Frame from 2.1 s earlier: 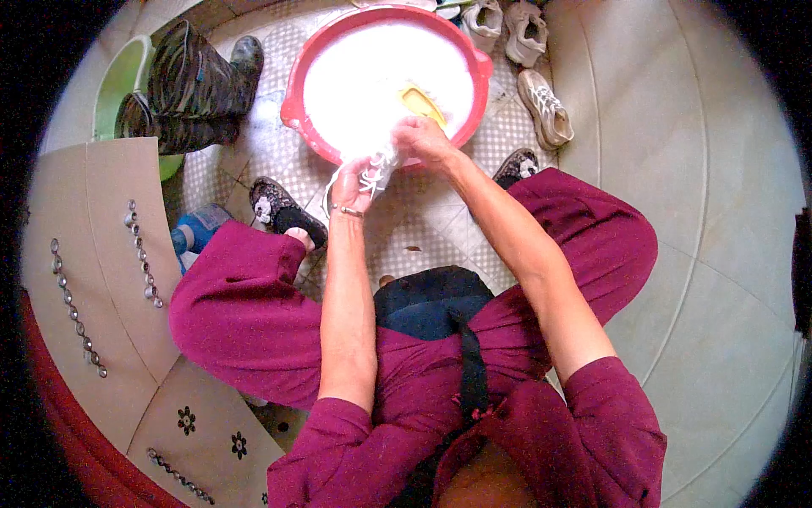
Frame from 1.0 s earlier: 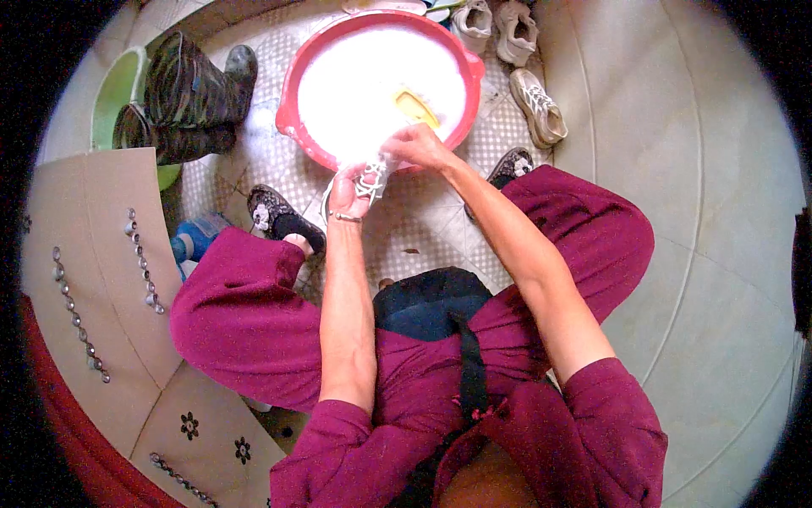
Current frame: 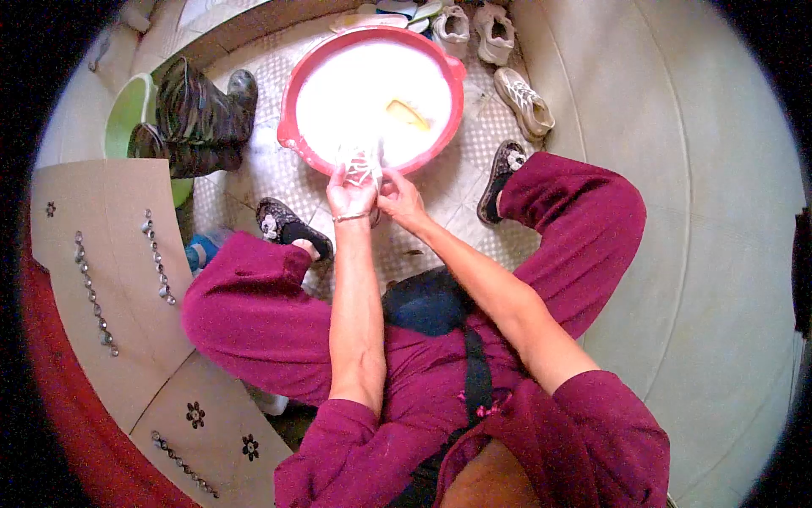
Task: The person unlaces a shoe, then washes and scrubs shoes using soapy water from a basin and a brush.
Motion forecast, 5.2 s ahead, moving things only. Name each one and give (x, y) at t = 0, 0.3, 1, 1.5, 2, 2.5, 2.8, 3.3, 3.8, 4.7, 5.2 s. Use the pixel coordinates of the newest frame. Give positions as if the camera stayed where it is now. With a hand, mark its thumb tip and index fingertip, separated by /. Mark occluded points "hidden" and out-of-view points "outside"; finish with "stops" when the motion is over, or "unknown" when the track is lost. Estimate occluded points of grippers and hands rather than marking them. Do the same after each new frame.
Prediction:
white lace-up sneaker: (360, 165) (361, 165) (357, 186) (367, 181) (362, 181) (354, 183) (356, 183) (350, 184) (357, 187) (356, 178) (355, 180)
left hand: (340, 166)/(353, 152) (349, 175)/(359, 162) (330, 182)/(329, 177) (363, 175)/(359, 170) (350, 175)/(345, 171) (347, 181)/(337, 178) (351, 182)/(345, 181) (327, 184)/(333, 186) (347, 198)/(346, 195) (345, 197)/(346, 202) (341, 206)/(341, 211)
right hand: (374, 199)/(378, 177) (374, 199)/(382, 184) (386, 185)/(384, 168) (387, 181)/(389, 169) (378, 172)/(384, 173) (372, 180)/(377, 179) (370, 183)/(375, 180) (374, 180)/(379, 181) (376, 197)/(380, 194) (377, 191)/(379, 181) (379, 192)/(378, 183)

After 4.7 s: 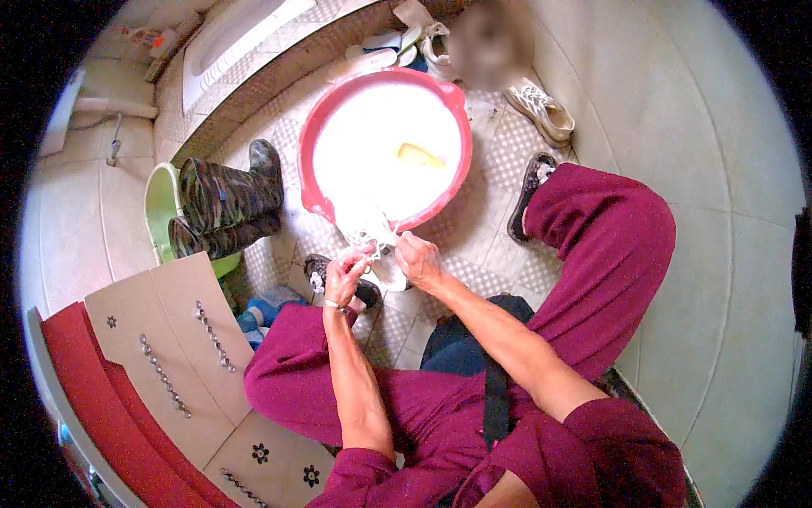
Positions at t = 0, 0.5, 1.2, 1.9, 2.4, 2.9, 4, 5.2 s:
left hand: (367, 262)/(370, 266) (365, 270)/(366, 275) (384, 254)/(378, 251) (374, 258)/(375, 260) (361, 261)/(363, 255) (369, 267)/(359, 261) (363, 244)/(358, 243) (351, 248)/(346, 243)

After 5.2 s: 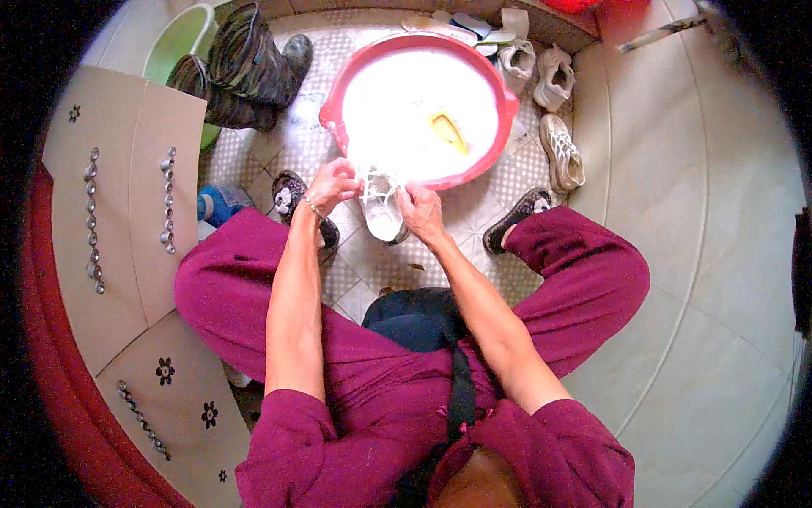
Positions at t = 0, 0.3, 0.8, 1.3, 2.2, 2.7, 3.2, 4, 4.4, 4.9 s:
white lace-up sneaker: (379, 194) (378, 195) (377, 192) (376, 193) (379, 191) (374, 191) (376, 190) (370, 177) stops
left hand: (361, 178)/(355, 172) (358, 171)/(359, 166) (355, 187)/(354, 176) (349, 175)/(349, 175) (357, 185)/(358, 181) (337, 168)/(336, 172) (337, 170)/(331, 163) (339, 180)/(365, 161) (345, 182)/(367, 165) (363, 177)/(369, 167)
right hand: (401, 191)/(407, 198) (401, 191)/(406, 196) (401, 190)/(406, 196) (401, 192)/(407, 197) (401, 188)/(407, 195) (399, 192)/(404, 198) (399, 190)/(406, 196) (394, 194)/(406, 201) (386, 176)/(388, 170) (378, 179)/(378, 174)

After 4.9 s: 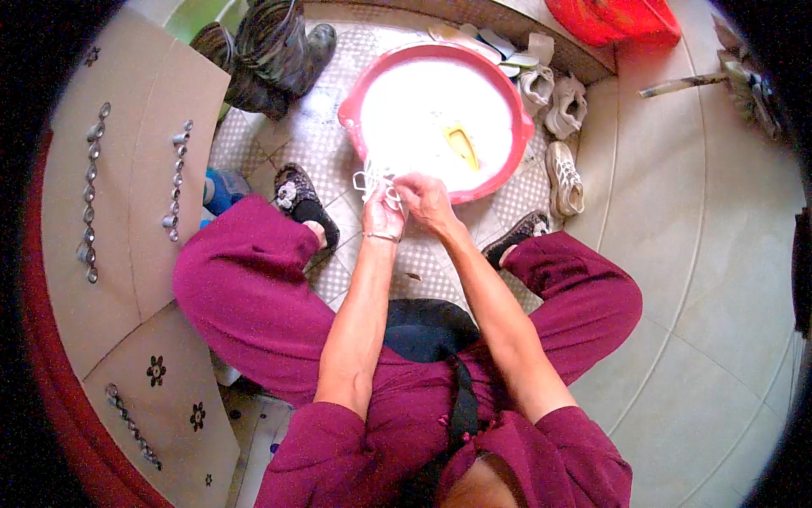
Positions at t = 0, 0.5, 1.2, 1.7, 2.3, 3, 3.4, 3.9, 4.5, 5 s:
right hand: (399, 187)/(398, 182) (402, 179)/(405, 176) (403, 177)/(406, 175) (400, 176)/(408, 174) (406, 183)/(413, 183) (414, 181)/(415, 186) (407, 182)/(410, 179) (411, 185)/(409, 187) (410, 179)/(407, 180) (403, 193)/(398, 188)

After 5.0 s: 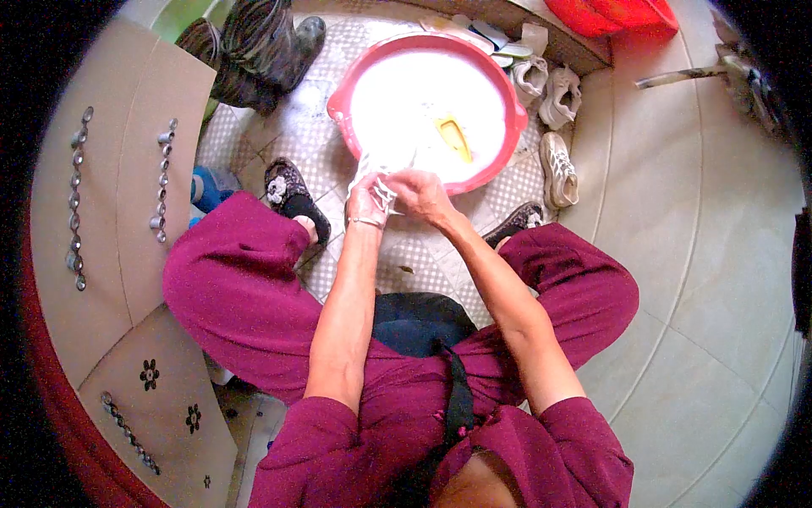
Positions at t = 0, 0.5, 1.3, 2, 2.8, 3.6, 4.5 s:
right hand: (394, 186)/(389, 181) (388, 171)/(391, 170) (385, 166)/(391, 164) (383, 157)/(386, 156) (381, 157)/(381, 158) (411, 148)/(410, 147) (383, 154)/(383, 155)

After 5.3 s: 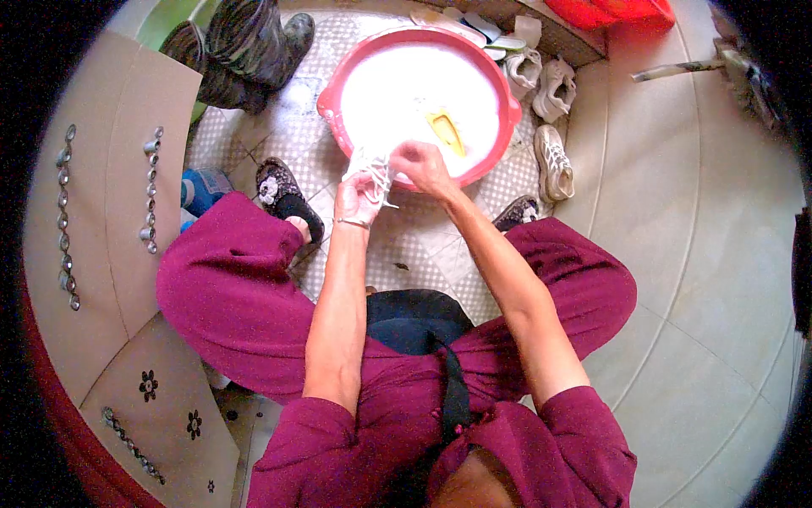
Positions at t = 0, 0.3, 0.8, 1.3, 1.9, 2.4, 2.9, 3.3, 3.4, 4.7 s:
white lace-up sneaker: (370, 171) (369, 173) (369, 172) (368, 172) (372, 171) (373, 171) (374, 171) (375, 171) (375, 170) (397, 169)
left hand: (368, 176)/(373, 156) (366, 172)/(371, 161) (361, 169)/(371, 162) (345, 158)/(367, 156) (356, 157)/(370, 150) (361, 160)/(374, 154) (361, 158)/(375, 153) (359, 157)/(374, 152) (360, 155)/(374, 150) (360, 171)/(393, 152)
right hand: (392, 162)/(394, 159) (384, 182)/(386, 179) (391, 175)/(393, 180) (396, 170)/(394, 172) (385, 151)/(388, 148) (390, 153)/(388, 152) (388, 157)/(389, 155) (395, 158)/(396, 155) (394, 153)/(395, 152) (397, 193)/(421, 145)

